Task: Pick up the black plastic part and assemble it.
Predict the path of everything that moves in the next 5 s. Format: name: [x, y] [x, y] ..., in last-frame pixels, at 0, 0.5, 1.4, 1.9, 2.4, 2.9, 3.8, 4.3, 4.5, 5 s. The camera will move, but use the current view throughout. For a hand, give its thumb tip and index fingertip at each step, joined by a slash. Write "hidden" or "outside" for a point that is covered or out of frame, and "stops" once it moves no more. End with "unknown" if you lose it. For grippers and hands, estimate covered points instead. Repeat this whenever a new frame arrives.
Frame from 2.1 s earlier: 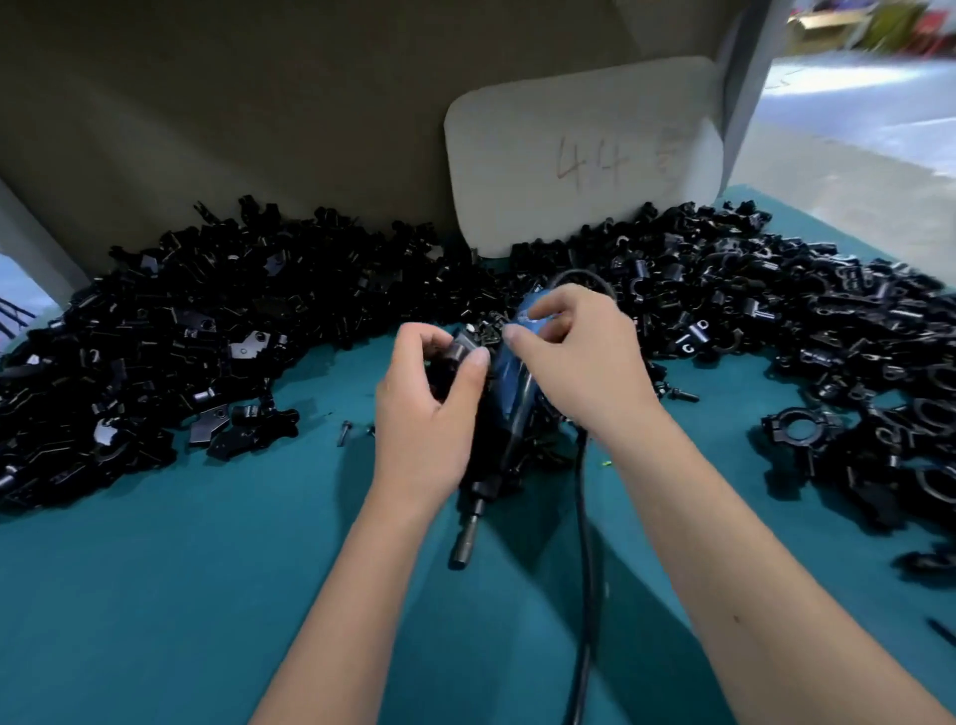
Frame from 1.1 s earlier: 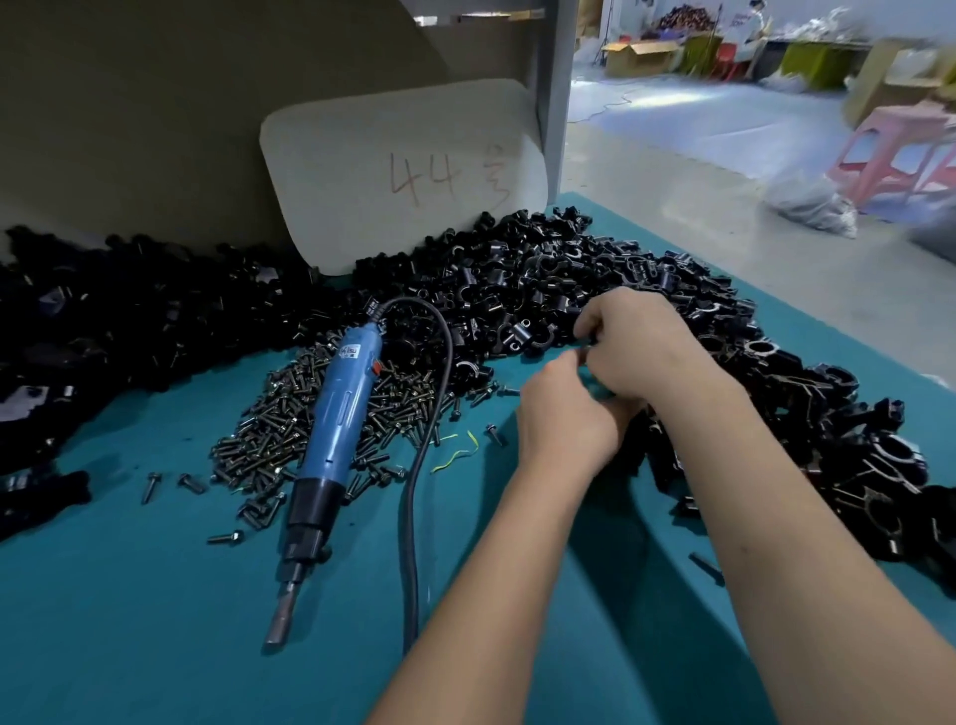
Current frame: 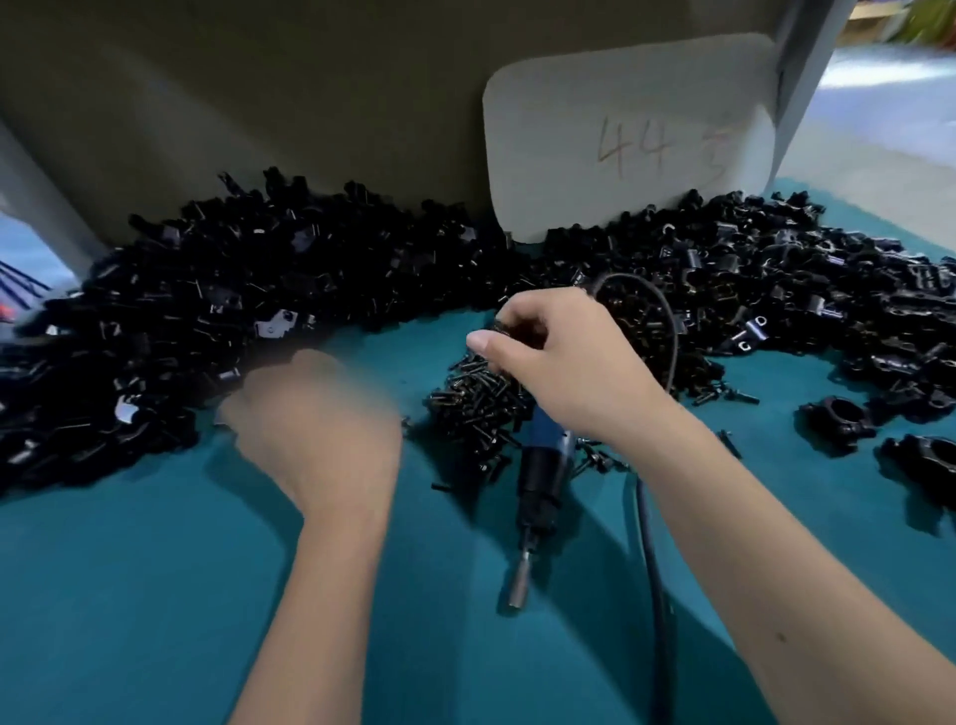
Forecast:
black plastic bracket with flat tab: [312, 403] [326, 396] [453, 353] [436, 385] [465, 343] [473, 334] [475, 375] [446, 361] [452, 363] [471, 370]
black half-ring clamp cap: [521, 332] [518, 306] [526, 319] [532, 316] [517, 320] [575, 298] [555, 287] [563, 279] [549, 293] [502, 338]
left hand: [358, 387]/[338, 377] [339, 402]/[316, 380] [463, 367]/[473, 333] [441, 354]/[447, 359] [482, 371]/[455, 324] [468, 360]/[472, 303] [469, 368]/[490, 335] [442, 355]/[477, 345] [446, 353]/[479, 335] [472, 354]/[487, 328]
right hand: [472, 332]/[510, 365] [486, 308]/[525, 334] [503, 333]/[501, 300] [506, 340]/[509, 291] [496, 330]/[505, 298] [584, 243]/[530, 246] [525, 295]/[525, 273] [534, 296]/[539, 292] [518, 324]/[526, 305] [494, 352]/[515, 365]

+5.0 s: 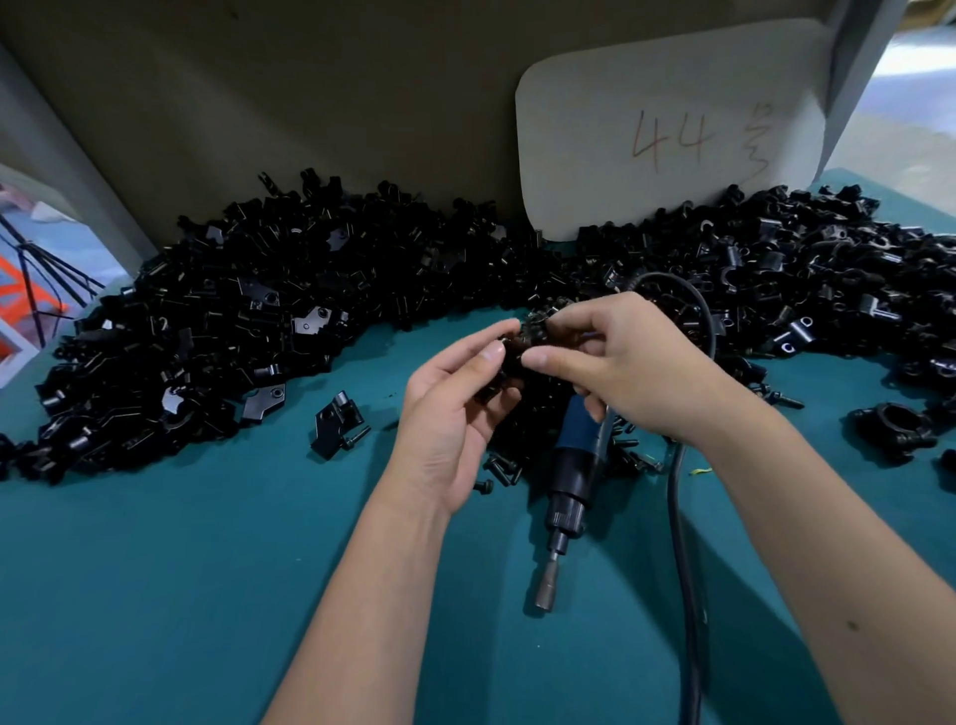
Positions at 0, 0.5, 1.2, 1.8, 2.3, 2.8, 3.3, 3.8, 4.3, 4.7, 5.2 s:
black plastic bracket with flat tab: [502, 368] [514, 373] [513, 369] [509, 369] [502, 367] [503, 367] [510, 366] [522, 371] [535, 368] [523, 368] [536, 368]
black half-ring clamp cap: [533, 336] [532, 346] [528, 348] [521, 346] [513, 346] [515, 344] [519, 345] [534, 346] [544, 343] [523, 340] [535, 348]
small metal screw: hidden hidden hidden hidden hidden hidden [582, 289] [561, 307] [540, 325] [517, 332] hidden
left hand: [503, 352]/[518, 326] [516, 360]/[525, 336] [510, 352]/[516, 341] [504, 347]/[513, 340] [498, 345]/[507, 340] [500, 346]/[504, 342] [506, 347]/[514, 341] [518, 350]/[527, 340] [539, 360]/[534, 341] [522, 355]/[522, 339] [546, 367]/[538, 347]
right hand: [524, 351]/[545, 364] [532, 352]/[543, 347] [664, 454]/[652, 425] [648, 442]/[646, 438] [656, 422]/[656, 426] [630, 341]/[631, 347] [584, 286]/[571, 309] [583, 316]/[623, 318] [544, 304]/[549, 312] [529, 322]/[528, 331] [534, 323]/[583, 375]

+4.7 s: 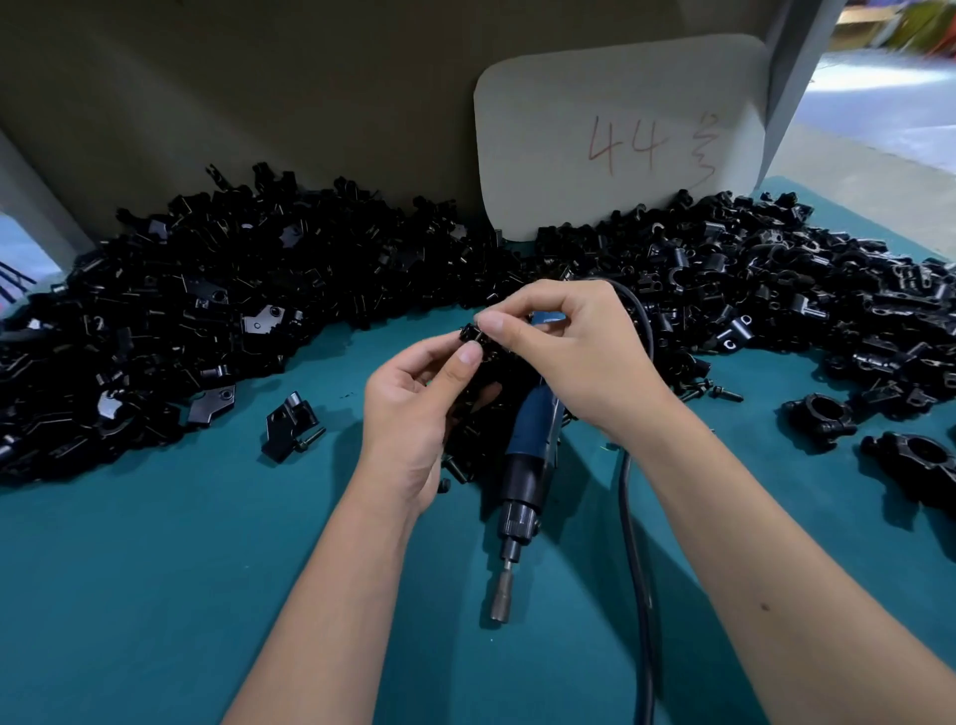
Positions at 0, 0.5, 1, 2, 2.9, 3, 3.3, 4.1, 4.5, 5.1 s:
black plastic bracket with flat tab: [478, 366] [491, 365] [500, 366] [495, 358] [466, 360] [467, 362] [457, 360] [389, 369] [421, 363] [460, 371]
black half-ring clamp cap: [478, 338] [490, 346] [498, 348] [492, 339] [467, 337] [469, 338] [459, 338] [389, 331] [425, 334] [463, 342]
small metal screw: [471, 330] hidden hidden hidden [445, 329] [446, 330] [437, 330] [361, 324] [402, 321] [447, 331]
left hand: [476, 353]/[477, 337] [500, 365]/[493, 345] [508, 367]/[500, 346] [510, 363]/[500, 337] [485, 359]/[465, 343] [488, 360]/[467, 344] [477, 354]/[457, 339] [397, 327]/[397, 328] [432, 341]/[429, 331] [475, 358]/[474, 341]
right hand: [482, 321]/[482, 329] [489, 321]/[536, 372] [496, 320]/[547, 374] [494, 311]/[519, 356] [541, 322]/[540, 303] [529, 317]/[538, 305] [537, 321]/[541, 317] [443, 497]/[449, 484] [487, 317]/[479, 317] [486, 332]/[481, 336]

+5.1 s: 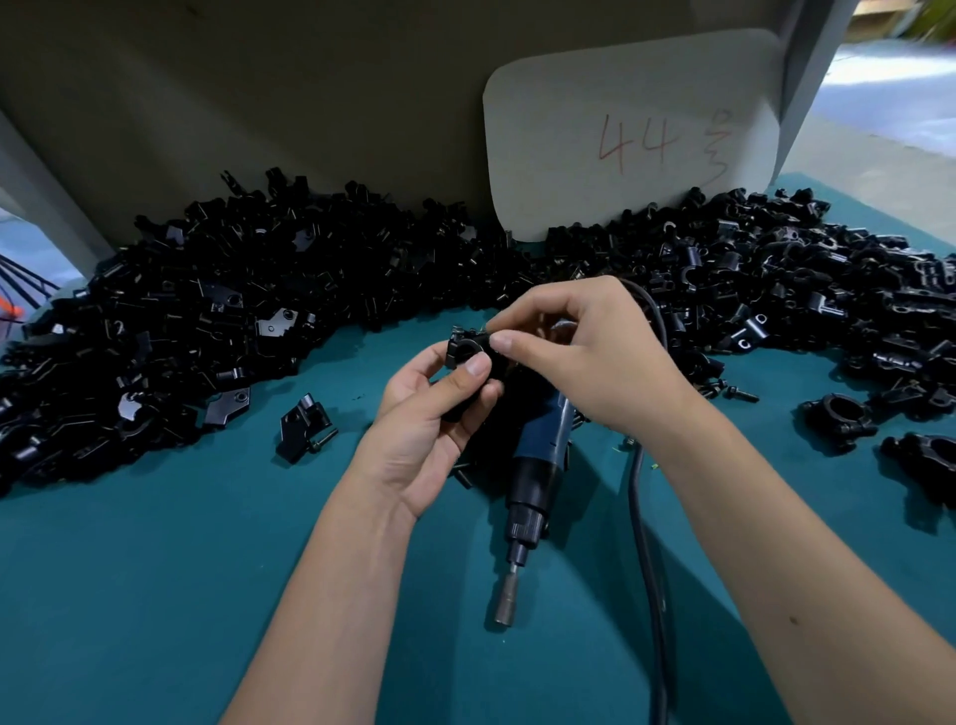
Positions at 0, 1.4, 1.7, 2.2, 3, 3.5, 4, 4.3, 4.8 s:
black plastic bracket with flat tab: [471, 372] [466, 370] [466, 371] [460, 389] [423, 384] [461, 394] [474, 390] [484, 374] [477, 371]
black half-ring clamp cap: [474, 344] [469, 339] [469, 337] [463, 368] [423, 361] [470, 370] [484, 356] [489, 340] [482, 335]
small metal screw: [457, 333] [454, 323] [454, 321] [439, 328] [415, 339] [435, 335] [456, 331] [468, 329] [460, 324]
small metal screw: [491, 338] hidden [486, 345] [467, 349] [441, 353] hidden hidden hidden [504, 321]
left hand: [486, 359]/[485, 342] [484, 355]/[487, 331] [484, 360]/[494, 333] [445, 321]/[495, 327] [427, 340]/[433, 364] [465, 335]/[510, 351] [476, 331]/[520, 350] [504, 358]/[521, 355] [489, 357]/[504, 361]
right hand: [497, 334]/[491, 337] [475, 324]/[498, 329] [476, 313]/[491, 330] [449, 351]/[483, 357] [499, 373]/[590, 337] [472, 345]/[466, 339] [482, 332]/[509, 341] [503, 323]/[518, 333] [506, 314]/[487, 324]

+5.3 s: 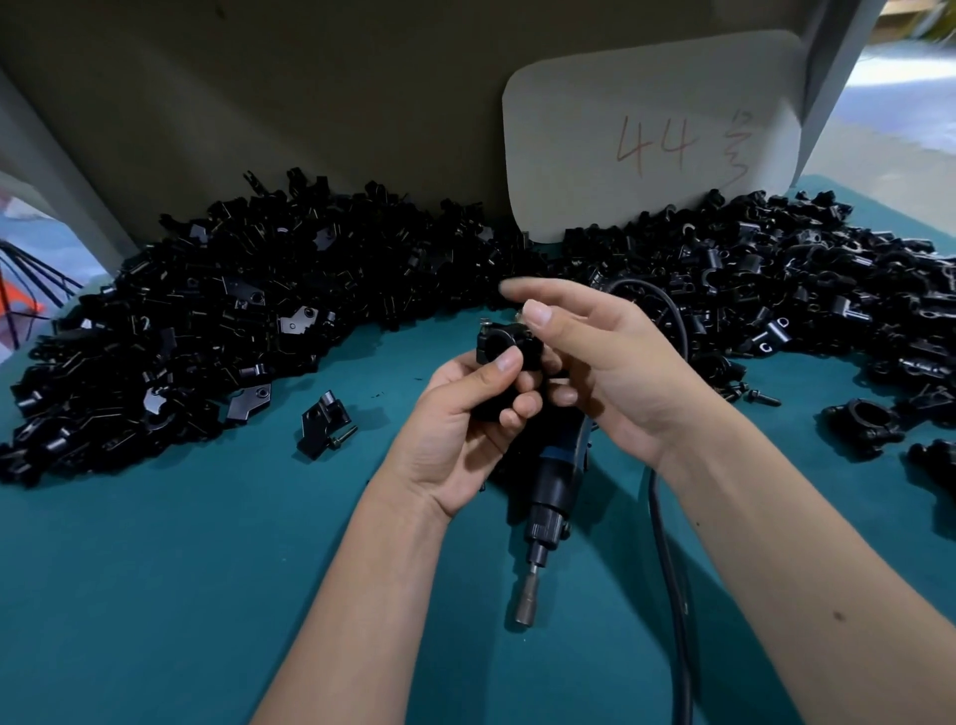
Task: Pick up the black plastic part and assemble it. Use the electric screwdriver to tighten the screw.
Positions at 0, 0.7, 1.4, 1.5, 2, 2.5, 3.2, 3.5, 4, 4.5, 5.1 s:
blue electric screwdriver: [559, 448] [559, 448] [559, 448] [559, 448] [559, 448] [559, 448] [559, 448] [559, 448] [554, 445] [598, 339] [689, 309]
black plastic bracket with flat tab: [503, 369] [504, 371] [496, 368] [494, 369] [494, 369] [492, 366] [508, 367] [505, 381] [475, 383] [456, 387] [487, 395]
black half-ring clamp cap: [508, 335] [509, 340] [503, 335] [501, 336] [500, 334] [500, 342] [509, 338] [513, 349] [475, 362] [457, 361] [496, 386]
small metal screw: [485, 326] [487, 326] [483, 323] [479, 323] [479, 323] [481, 337] [486, 330] [483, 333] [476, 336] [450, 340] hidden
small metal screw: [523, 320] [525, 326] [527, 322] [526, 325] [521, 325] [518, 335] [508, 343] [504, 347] [496, 353] [472, 356] hidden
left hand: [521, 354]/[544, 361] [527, 357]/[547, 360] [521, 352]/[532, 359] [515, 352]/[524, 359] [511, 351]/[528, 359] [538, 368]/[524, 362] [539, 364]/[534, 349] [502, 312]/[549, 355] [475, 333]/[495, 371] [462, 347]/[467, 373] [486, 360]/[475, 379]
right hand: [524, 314]/[510, 312] [523, 301]/[526, 323] [535, 311]/[508, 312] [530, 320]/[499, 313] [527, 324]/[513, 323] [524, 330]/[537, 345] [516, 305]/[539, 333] [515, 300]/[525, 347] [521, 366]/[608, 355] [627, 240]/[607, 283] [730, 187]/[711, 226]

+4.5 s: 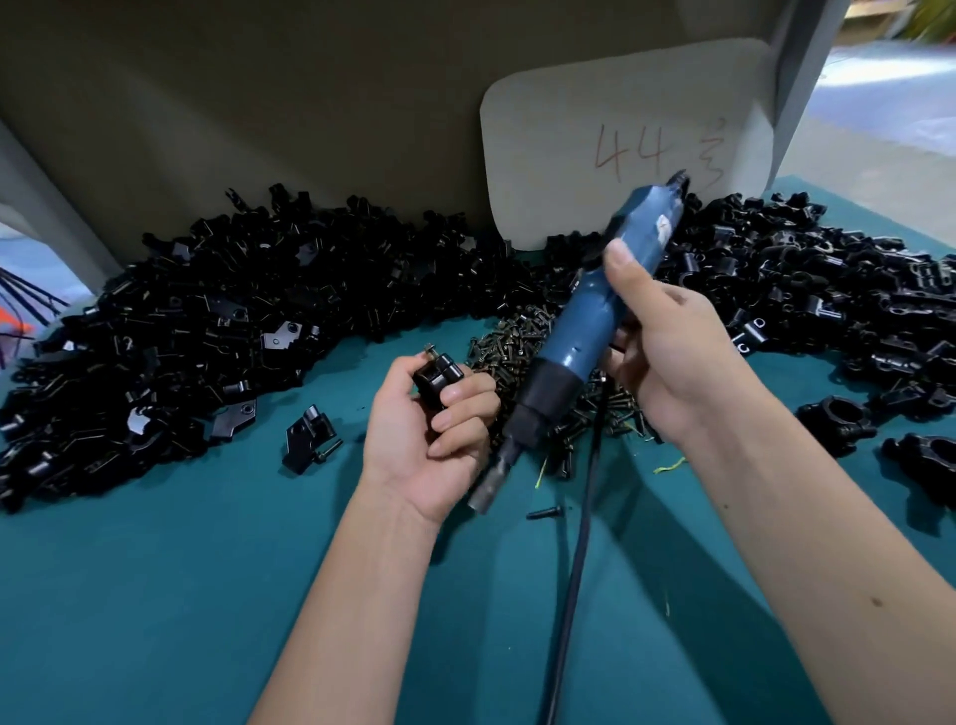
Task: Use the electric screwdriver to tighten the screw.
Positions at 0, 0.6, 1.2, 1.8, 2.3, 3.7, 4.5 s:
blue electric screwdriver: [574, 347] [661, 314] [708, 303] [702, 311] [696, 331] [686, 349] [682, 351]
black plastic bracket with flat tab: [438, 398] [469, 404] [476, 398] [495, 422] [490, 450] [504, 455] [503, 458]
black half-ring clamp cap: [438, 372] [478, 395] [491, 410] [505, 425] [503, 445] [516, 447] [513, 450]
left hand: [442, 357]/[447, 384] [468, 370]/[456, 389] [500, 381]/[486, 407] [511, 398]/[489, 421] [504, 422]/[493, 434] [512, 423]/[496, 433] [513, 425]/[498, 439]
right hand: [597, 249]/[581, 291] [694, 196]/[679, 233] [727, 193]/[755, 217] [697, 232]/[724, 248] [699, 257]/[717, 281] [691, 287]/[708, 308] [682, 292]/[700, 310]

